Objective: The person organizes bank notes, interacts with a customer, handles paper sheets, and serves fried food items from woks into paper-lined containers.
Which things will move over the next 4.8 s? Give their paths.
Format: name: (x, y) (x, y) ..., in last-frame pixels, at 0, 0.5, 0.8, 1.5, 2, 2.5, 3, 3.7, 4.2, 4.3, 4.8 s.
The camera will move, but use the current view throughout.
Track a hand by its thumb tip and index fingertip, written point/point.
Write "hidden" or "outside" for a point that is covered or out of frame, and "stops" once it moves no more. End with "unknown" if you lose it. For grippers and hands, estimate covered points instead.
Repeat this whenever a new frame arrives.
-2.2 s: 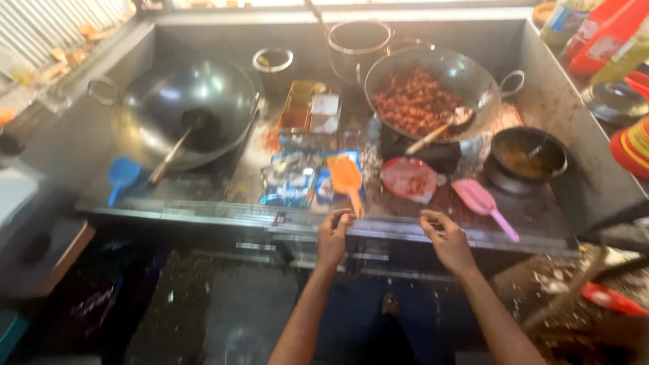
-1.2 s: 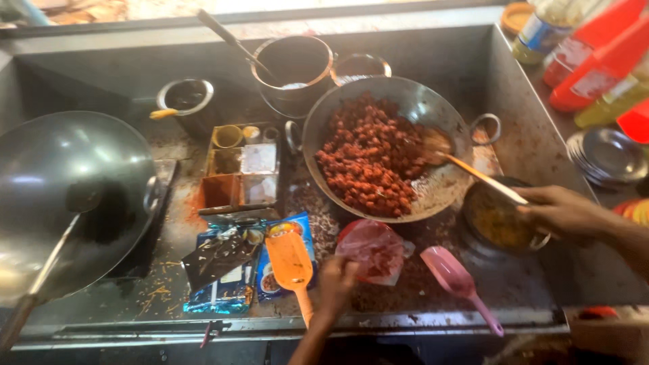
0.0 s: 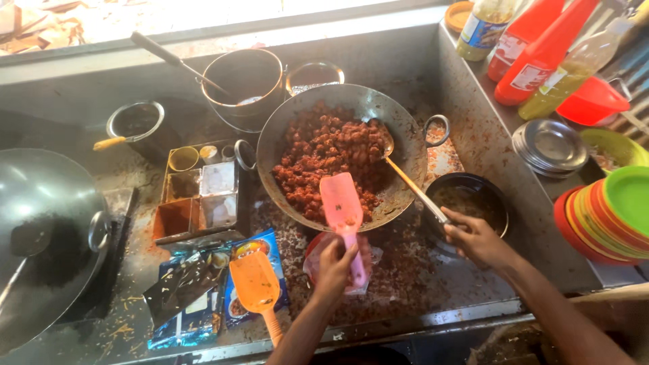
metal spatula with brown-stained shaft: (410, 182) (413, 187) (417, 169) (434, 182) (408, 163) (398, 184) (444, 177) (387, 190) (427, 174) (416, 181) (398, 171)
pink plastic scoop: (343, 211) (370, 150) (360, 150) (325, 156) (329, 158) (347, 161) (329, 159) (336, 166) (326, 166) stops
left hand: (354, 247)/(355, 239) (392, 170)/(384, 160) (382, 171)/(379, 164) (340, 188)/(338, 178) (350, 189)/(344, 182) (366, 189)/(362, 181) (344, 196)/(342, 184) (356, 197)/(351, 188) (342, 202)/(339, 190) (341, 204)/(338, 191) (344, 198)/(340, 188)
right hand: (447, 229)/(443, 208) (451, 273)/(452, 234) (451, 257)/(458, 221) (461, 226)/(457, 203) (440, 251)/(444, 221) (416, 298)/(429, 261) (466, 241)/(471, 219) (418, 298)/(424, 264) (455, 236)/(457, 213) (443, 228)/(440, 211) (437, 274)/(440, 242)

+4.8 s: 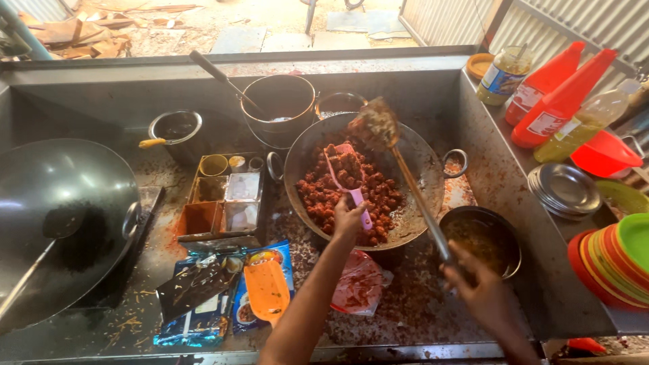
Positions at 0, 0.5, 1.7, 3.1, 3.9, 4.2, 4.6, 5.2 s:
metal spatula with brown-stained shaft: (414, 188) (420, 198) (427, 212) hidden hidden hidden hidden hidden
left hand: (364, 203)/(361, 194) (372, 211)/(367, 201) (341, 217)/(343, 201) outside outside outside outside outside
right hand: (448, 275)/(452, 246) (445, 267)/(448, 247) (448, 240)/(447, 224) outside outside outside outside outside

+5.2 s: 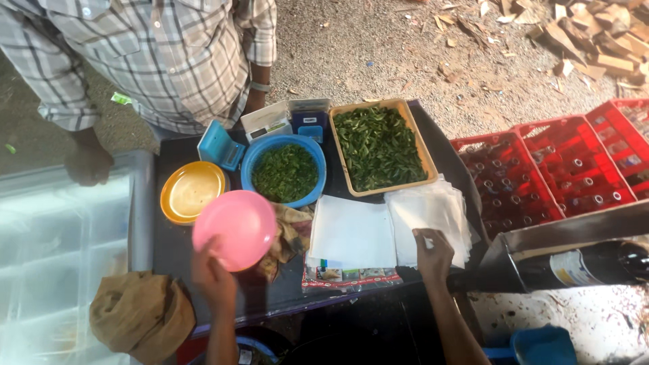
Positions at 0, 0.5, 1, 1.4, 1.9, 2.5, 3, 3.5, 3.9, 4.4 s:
pink plastic plate: (234, 230) (354, 243) (346, 252) (329, 249) (270, 331) outside outside outside outside outside
white paper sheet: (426, 220) (371, 241) (378, 256) (343, 236) (281, 311) outside outside outside outside outside
white paper sheet: hidden (445, 234) (445, 234) (403, 227) (409, 258) hidden hidden hidden hidden hidden
left hand: (215, 252)/(217, 239) (342, 249)/(343, 254) (341, 254)/(336, 259) (318, 253)/(313, 258) (243, 359)/(240, 357) outside outside outside outside outside
right hand: (417, 232)/(418, 231) (353, 280)/(358, 271) (399, 252)/(403, 238) (419, 228)/(425, 223) (324, 297)/(317, 279) outside outside outside outside outside

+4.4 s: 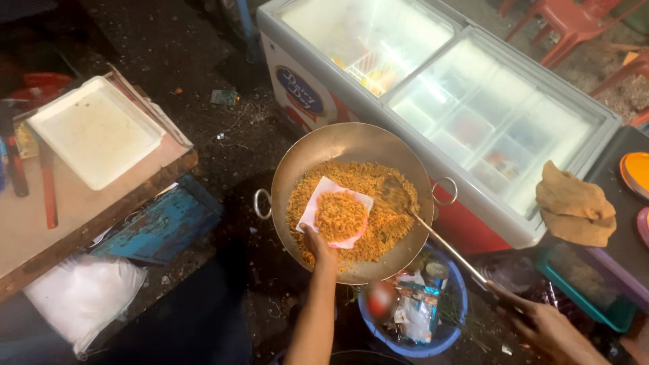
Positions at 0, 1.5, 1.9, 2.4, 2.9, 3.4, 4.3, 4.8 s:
pink plastic plate: (338, 216) (345, 213) (340, 212) (314, 213) (195, 207) (90, 160) (97, 149) hidden
white paper sheet: (336, 213) (343, 211) (338, 209) (312, 209) (191, 205) (86, 159) (97, 146) hidden
long steel spatula with dark handle: (442, 242) (425, 230) (418, 228) (383, 227) (289, 220) stops
left hand: (300, 223)/(311, 218) (305, 219)/(315, 214) (300, 219)/(311, 212) (272, 219)/(287, 206) (170, 225)/(190, 207) (89, 185)/(113, 175) (227, 166)/(250, 164) (443, 307)/(456, 321)
right hand: (502, 313)/(490, 284) (467, 323)/(463, 292) (439, 309)/(444, 283) (386, 250)/(384, 241) (240, 182)/(244, 185) (142, 150)/(149, 149) (269, 180)/(272, 172) (465, 355)/(454, 337)

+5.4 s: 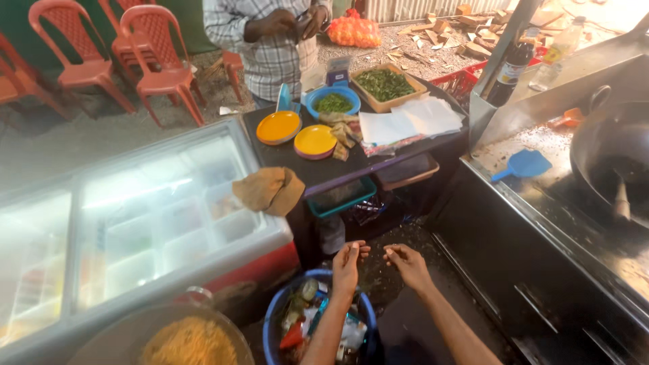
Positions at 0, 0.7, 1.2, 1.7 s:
yellow plastic plate: (315, 140) (316, 132) (313, 133) (335, 113)
white paper sheet: (430, 116) (430, 116) (421, 109) (391, 90)
left hand: (353, 243)/(362, 242) (319, 162)/(302, 163) (295, 155)/(288, 154) (316, 140)/(312, 137)
right hand: (389, 249)/(385, 247) (403, 144)/(400, 136) (410, 130)/(410, 130) (383, 120)/(386, 119)

